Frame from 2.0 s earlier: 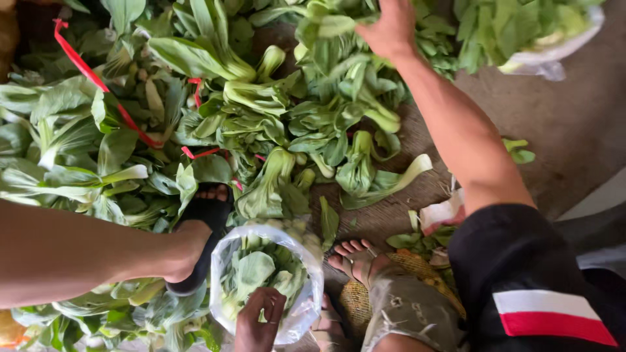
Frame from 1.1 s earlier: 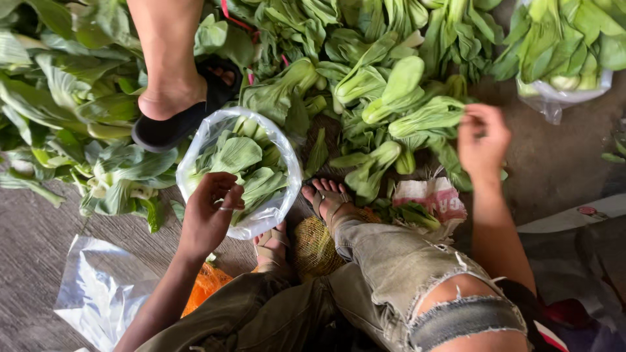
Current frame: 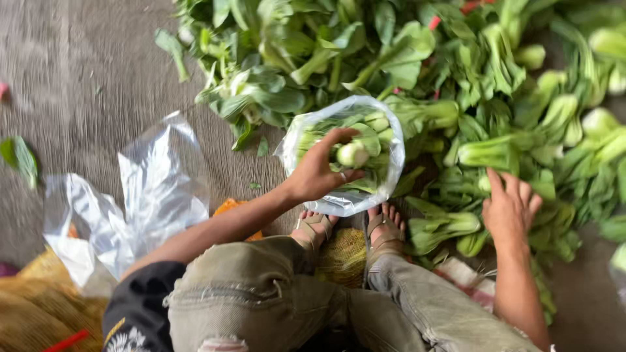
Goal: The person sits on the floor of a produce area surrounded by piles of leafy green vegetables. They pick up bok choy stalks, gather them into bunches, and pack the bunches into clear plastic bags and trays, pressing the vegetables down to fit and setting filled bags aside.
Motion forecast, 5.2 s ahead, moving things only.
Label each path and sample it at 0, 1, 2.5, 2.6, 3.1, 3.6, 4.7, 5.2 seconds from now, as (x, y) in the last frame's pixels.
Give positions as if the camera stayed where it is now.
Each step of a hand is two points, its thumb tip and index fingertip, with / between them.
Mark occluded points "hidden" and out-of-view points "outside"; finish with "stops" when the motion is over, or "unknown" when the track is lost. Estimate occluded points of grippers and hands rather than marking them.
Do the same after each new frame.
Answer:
bunch of bok choy: (354, 156) (371, 174) (325, 154) (317, 152) (307, 144) (344, 153) (377, 165) (375, 164)
left hand: (360, 173)/(351, 131) (372, 203)/(378, 142) (339, 176)/(341, 142) (334, 173)/(337, 140) (328, 167)/(328, 128) (355, 178)/(349, 137) (380, 205)/(375, 126) (389, 200)/(386, 136)
right hand: (487, 201)/(487, 170) (391, 177)/(398, 148) (468, 162)/(476, 142) (420, 163)/(428, 156) (404, 239)/(395, 229) (445, 209)/(484, 214) (400, 177)/(403, 127) (430, 174)/(400, 120)

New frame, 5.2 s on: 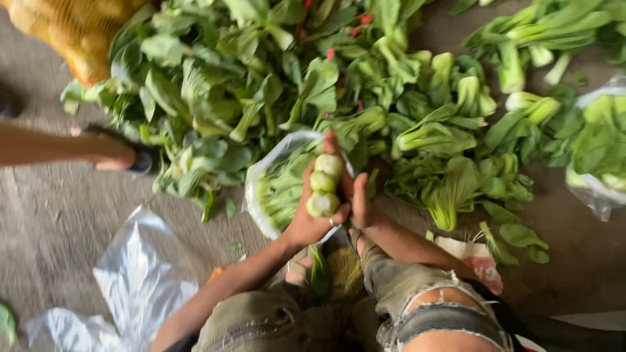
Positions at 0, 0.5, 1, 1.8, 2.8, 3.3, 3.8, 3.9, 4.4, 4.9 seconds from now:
bunch of bok choy: (324, 186) (294, 182) (282, 181) (318, 202) (332, 201) (233, 219) (299, 184) (306, 184) (333, 191) (368, 201)
left hand: (348, 211)/(324, 158) (318, 199)/(297, 165) (303, 196)/(290, 168) (332, 234)/(328, 174) (338, 208)/(326, 165) (239, 225)/(245, 206) (322, 220)/(319, 199) (326, 223)/(319, 190) (339, 235)/(319, 170) (365, 225)/(355, 177)
right hand: (367, 177)/(328, 141) (360, 149)/(365, 121) (409, 137)/(412, 117) (396, 160)/(422, 132) (404, 198)/(362, 134) (424, 215)/(460, 209) (529, 211)/(545, 200) (585, 203)/(583, 174) (361, 177)/(358, 125) (410, 161)/(374, 130)

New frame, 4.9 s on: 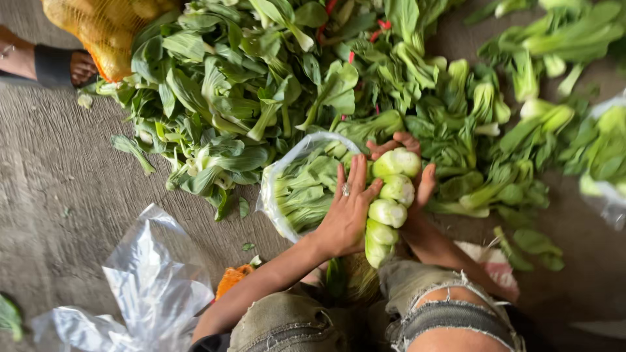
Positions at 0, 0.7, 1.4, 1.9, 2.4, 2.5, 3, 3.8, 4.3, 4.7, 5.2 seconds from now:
clear plastic bag of bok choy: (308, 186) (308, 186) (308, 186) (308, 186) (317, 189) (321, 190) (326, 189) (326, 187) (319, 189) (329, 184) (323, 190)
bunch of bok choy: (389, 203) (459, 218) (437, 187) (371, 188) (335, 185) (336, 187) (328, 180) (321, 180) (327, 193) (324, 190) (325, 180)
left hand: (383, 228)/(377, 179) (431, 227)/(456, 199) (437, 223)/(416, 164) (371, 222)/(349, 168) (333, 198)/(337, 170) (343, 205)/(341, 172) (347, 210)/(334, 166) (346, 193)/(336, 171) (326, 165)/(320, 147) (329, 157)/(327, 141) (351, 226)/(356, 204)
right hand: (435, 164)/(397, 133) (497, 234)/(496, 170) (495, 191)/(450, 141) (439, 168)/(444, 155) (365, 200)/(362, 197) (367, 196)/(365, 195) (359, 200)/(365, 189) (355, 165)/(359, 164) (328, 143)/(324, 146) (347, 136)/(348, 125) (370, 213)/(366, 195)

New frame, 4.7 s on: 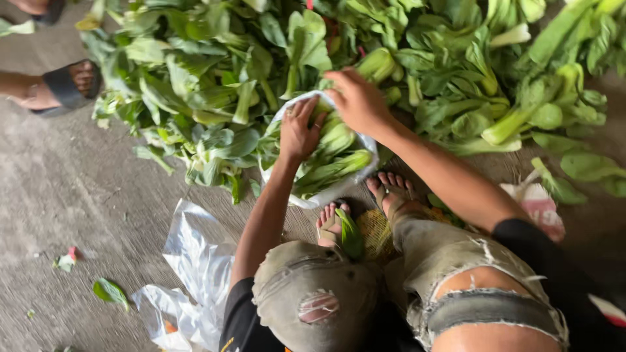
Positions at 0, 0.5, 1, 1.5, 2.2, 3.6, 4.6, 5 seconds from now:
clear plastic bag of bok choy: (319, 151) (320, 155) (319, 157) (318, 158) (334, 133) (309, 146) stops
bunch of bok choy: (328, 152) (320, 144) (314, 148) (313, 148) (324, 130) (314, 142) stops
left hand: (324, 117)/(318, 99) (358, 185)/(358, 162) (342, 169)/(352, 151) (331, 173)/(335, 158) (286, 145)/(281, 148) (283, 164)/(283, 158) (347, 184)/(363, 159) (332, 168)/(332, 132)
right hand: (331, 90)/(331, 77) (379, 167)/(374, 147) (368, 159)/(369, 157) (375, 134)/(377, 132) (313, 164)/(292, 136) (400, 126)/(413, 115) unknown

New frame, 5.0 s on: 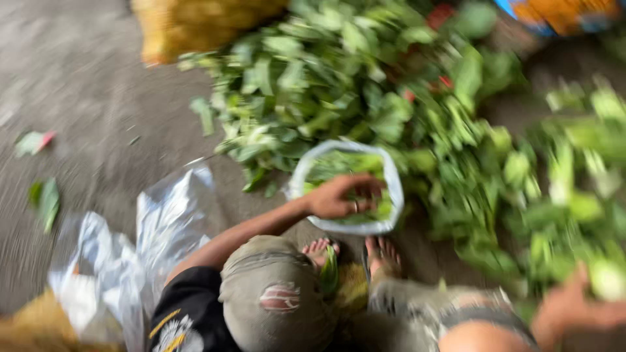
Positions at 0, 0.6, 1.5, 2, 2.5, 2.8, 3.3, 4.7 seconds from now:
bunch of bok choy: hidden (348, 190) (356, 175) (389, 194) (355, 184) (362, 184) (396, 201) (359, 185)
left hand: (374, 210)/(388, 186) (362, 192)/(359, 160) (380, 193)/(369, 147) (393, 224)/(392, 148) (368, 204)/(367, 171) (373, 212)/(376, 176) (391, 240)/(402, 171) (365, 216)/(359, 141)

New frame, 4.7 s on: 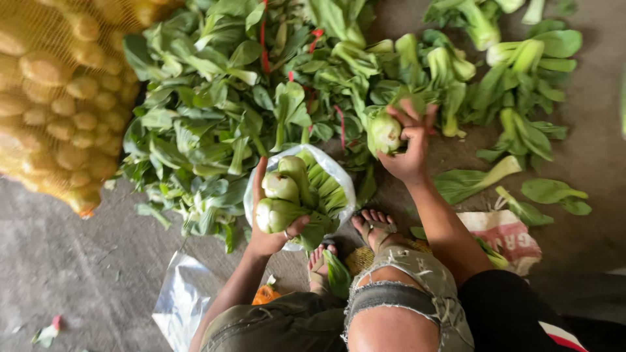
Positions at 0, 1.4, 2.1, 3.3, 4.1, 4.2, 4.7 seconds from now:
bunch of bok choy: (284, 198) (285, 202) (302, 184) (159, 238) (179, 261) (178, 265) (174, 258)
bok choy head: (387, 132) (408, 158) (353, 186) hidden hidden hidden hidden
bok choy head: hidden hidden hidden (329, 196) (396, 140) (354, 160) (289, 195)
left hand: (307, 221)/(257, 160) (307, 229)/(269, 166) (319, 213)/(294, 159) (172, 237)/(148, 229) (192, 251)/(179, 247) (188, 252)/(177, 249) (197, 258)/(183, 253)
right hand: (378, 136)/(404, 127) (412, 169)/(415, 152) (357, 185)/(347, 147) (334, 212)/(312, 169) (394, 163)/(391, 119) (365, 182)/(349, 144) (310, 217)/(273, 199)

